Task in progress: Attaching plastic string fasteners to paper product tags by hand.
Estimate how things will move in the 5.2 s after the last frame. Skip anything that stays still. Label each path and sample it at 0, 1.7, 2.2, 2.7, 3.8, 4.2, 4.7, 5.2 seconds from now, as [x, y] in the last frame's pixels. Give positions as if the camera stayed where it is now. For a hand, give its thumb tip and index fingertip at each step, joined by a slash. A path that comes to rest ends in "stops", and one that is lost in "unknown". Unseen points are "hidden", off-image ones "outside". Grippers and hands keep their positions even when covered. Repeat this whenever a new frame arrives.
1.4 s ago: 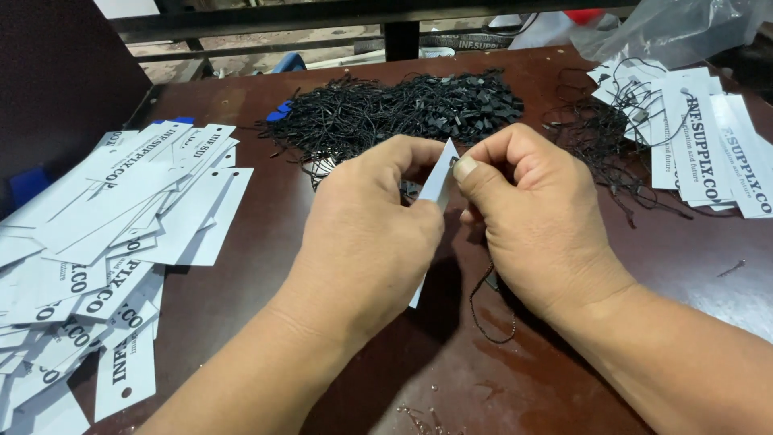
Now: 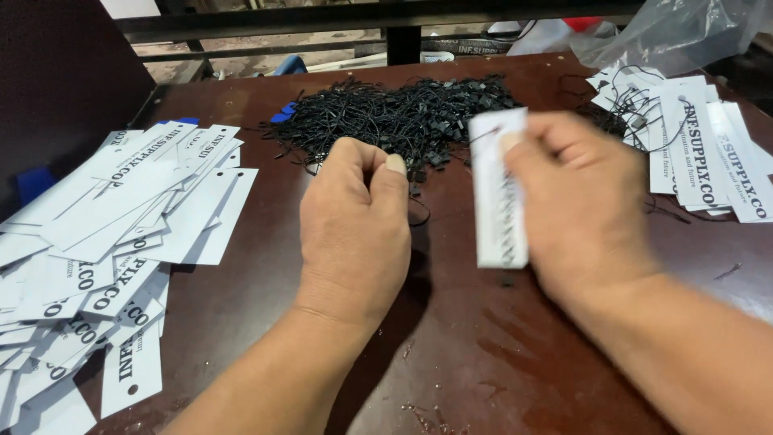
white printed paper tag: [500, 188] [669, 115] [736, 134] [713, 158] stops
black string fastener: [493, 151] [656, 66] [725, 64] [675, 102] stops
black string fastener: hidden hidden hidden [405, 213] [418, 205] [441, 180] [479, 141] [473, 167]
left hand: [390, 162]/[388, 189] [433, 197]/[425, 215] [425, 195]/[418, 219] [346, 159]/[344, 158] [400, 188]/[408, 175] [415, 199]/[434, 130] [407, 161]/[418, 164] [452, 194]/[466, 129]
right hand: [511, 147]/[488, 141] [678, 57]/[689, 72] [741, 74]/[743, 79] [493, 151]/[480, 140] [426, 191]/[437, 189] [462, 173]/[466, 175] [532, 138]/[526, 136] [490, 164]/[483, 158]

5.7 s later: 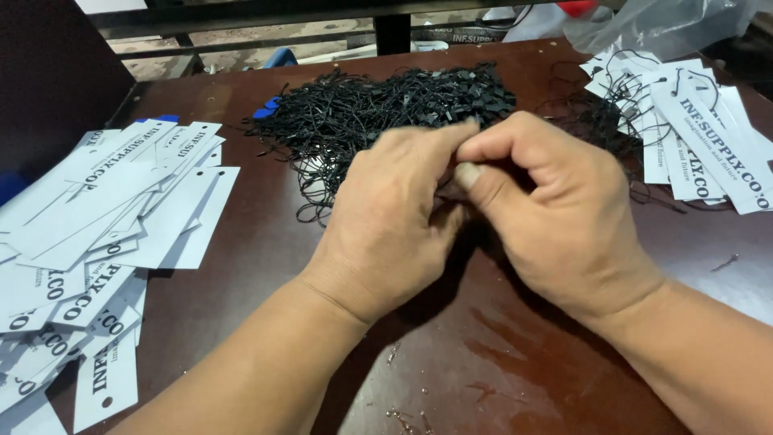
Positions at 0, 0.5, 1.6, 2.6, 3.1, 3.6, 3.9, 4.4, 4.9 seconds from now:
white printed paper tag: [87, 210] [87, 210] [87, 210] [122, 164] [137, 144] [371, 227] [441, 228] [441, 231] [431, 237]
black string fastener: [452, 184] [483, 122] [448, 211] [473, 209] [475, 209] [472, 208] [469, 202] [469, 200] [463, 192]
left hand: [456, 197]/[463, 143] [369, 135]/[377, 143] [434, 182]/[441, 127] [138, 198]/[91, 181] [181, 155]/[115, 139] [412, 123]/[399, 158] [453, 163]/[467, 177] [451, 176]/[470, 164] [437, 164]/[457, 185]
right hand: [473, 157]/[469, 150] [618, 110]/[615, 103] [459, 190]/[447, 195] [475, 169]/[473, 185] [475, 168]/[474, 184] [470, 167]/[470, 180] [465, 170]/[467, 182] stops

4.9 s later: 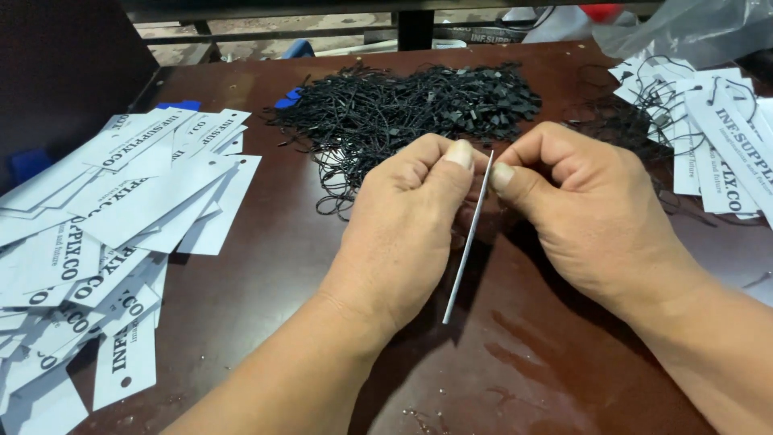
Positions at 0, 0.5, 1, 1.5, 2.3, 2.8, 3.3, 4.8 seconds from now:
white printed paper tag: [469, 237] [559, 232] [526, 202] [480, 270] [515, 214] [665, 256] [745, 139] [746, 140]
black string fastener: [493, 193] [483, 175] [506, 145] [432, 221] [553, 135] [574, 185] [708, 91] [714, 89]
left hand: [468, 163]/[488, 185] [482, 174]/[474, 192] [423, 164]/[434, 182] [312, 107]/[307, 117] [343, 154]/[340, 181] [326, 146]/[325, 165] [382, 178]/[379, 173] [376, 175]/[375, 170]
right hand: [495, 172]/[497, 188] [506, 192]/[489, 196] [531, 145]/[522, 146] [461, 212]/[464, 180] [534, 143]/[562, 163] [573, 196]/[571, 208] [724, 93]/[706, 69] [441, 196]/[460, 196]

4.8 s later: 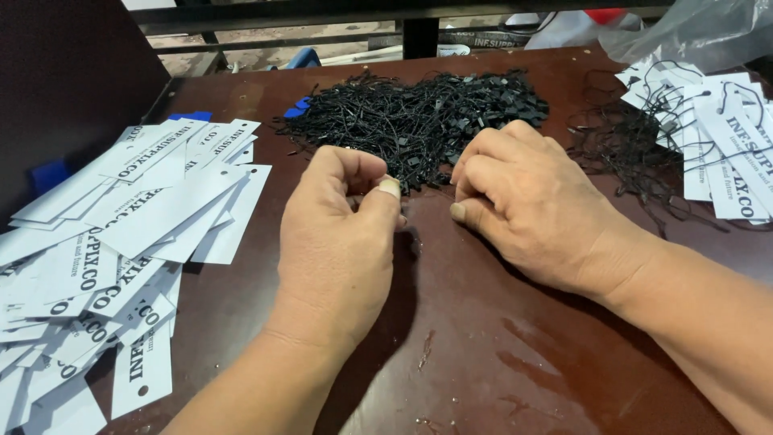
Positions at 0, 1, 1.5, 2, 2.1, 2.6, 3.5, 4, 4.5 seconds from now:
white printed paper tag: [167, 209] [167, 209] [167, 209] [167, 209] [167, 209] [167, 209] [189, 197] [305, 165] [483, 233]
black string fastener: hidden [450, 191] [461, 169] [530, 125] [530, 121] [581, 141] [500, 215] [500, 215] [511, 212]
left hand: [387, 184]/[386, 180] [415, 197]/[420, 208] [445, 173]/[438, 176] [424, 169]/[428, 169] [420, 162]/[426, 162] [424, 154]/[424, 163] [211, 176]/[159, 162] [287, 122]/[274, 122] [481, 184]/[491, 165]
right hand: [451, 204]/[470, 204] [465, 196]/[470, 194] [461, 191]/[468, 180] [633, 99]/[620, 103] [650, 97]/[636, 104] [642, 101]/[601, 126] [504, 187]/[502, 203] [504, 186]/[504, 198] [510, 182]/[514, 196]

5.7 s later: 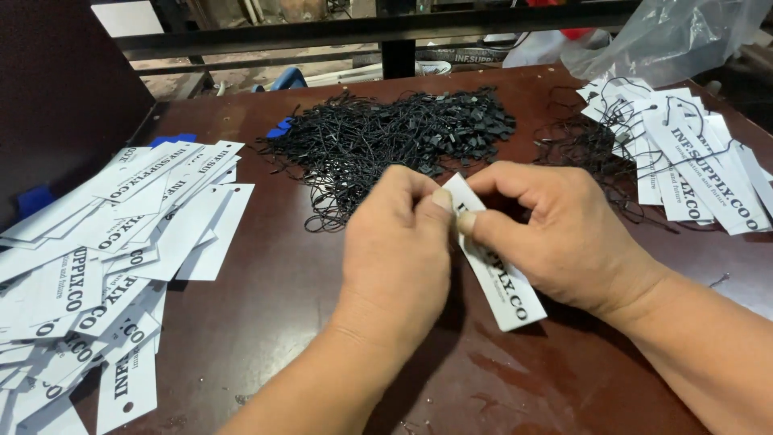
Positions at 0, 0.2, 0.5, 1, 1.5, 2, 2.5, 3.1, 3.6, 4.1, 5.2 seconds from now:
white printed paper tag: [493, 254] [504, 208] [566, 155] [633, 138] [675, 170] stops
black string fastener: [459, 208] [477, 154] [558, 112] [603, 96] [666, 120] stops
black string fastener: hidden hidden hidden hidden hidden hidden [404, 204] [424, 188] [489, 155] [493, 151] [448, 220]
left hand: [436, 197]/[439, 210] [399, 179]/[407, 190] [378, 176]/[389, 187] [477, 229]/[470, 243] [471, 223]/[464, 242] [391, 173]/[401, 181] [337, 165]/[339, 161] [413, 201]/[426, 135] [403, 167]/[409, 170] [370, 155]/[378, 159] [442, 184]/[446, 142]
right hand: [464, 216]/[451, 208] [500, 176]/[491, 162] [576, 123]/[580, 135] [627, 96]/[638, 113] [737, 90]/[743, 99] [498, 158]/[487, 163] [416, 193]/[413, 188] [447, 172]/[451, 189] [564, 158]/[544, 135] [618, 163]/[612, 135] [452, 212]/[442, 214]

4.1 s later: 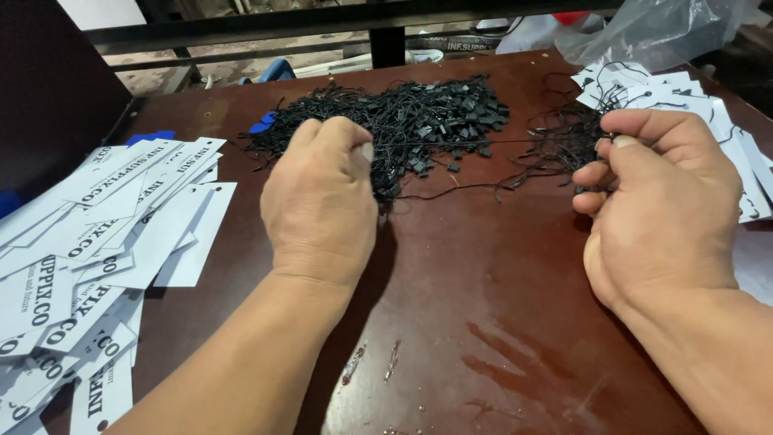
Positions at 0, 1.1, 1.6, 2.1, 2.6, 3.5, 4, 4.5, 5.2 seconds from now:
white printed paper tag: hidden hidden hidden [141, 202] [174, 221] [408, 194] [447, 209] [482, 250] [444, 247]
black string fastener: [486, 143] [439, 218] [437, 220] [438, 220] [439, 220] [451, 210] [472, 202] [465, 180] [461, 183]
left hand: [357, 150]/[365, 154] [431, 180]/[435, 135] [316, 139]/[304, 111] [147, 182]/[123, 200] [148, 192]/[91, 191] [405, 233]/[410, 191] [434, 261]/[488, 169] [453, 197]/[458, 196] [453, 181]/[460, 203]
right hand: [617, 153]/[610, 124] [443, 209]/[432, 211] [448, 184]/[451, 205] [451, 184]/[452, 207] [452, 184]/[455, 208] [469, 175]/[466, 185] [472, 164]/[472, 177] [461, 173]/[457, 188] [457, 184]/[456, 196]

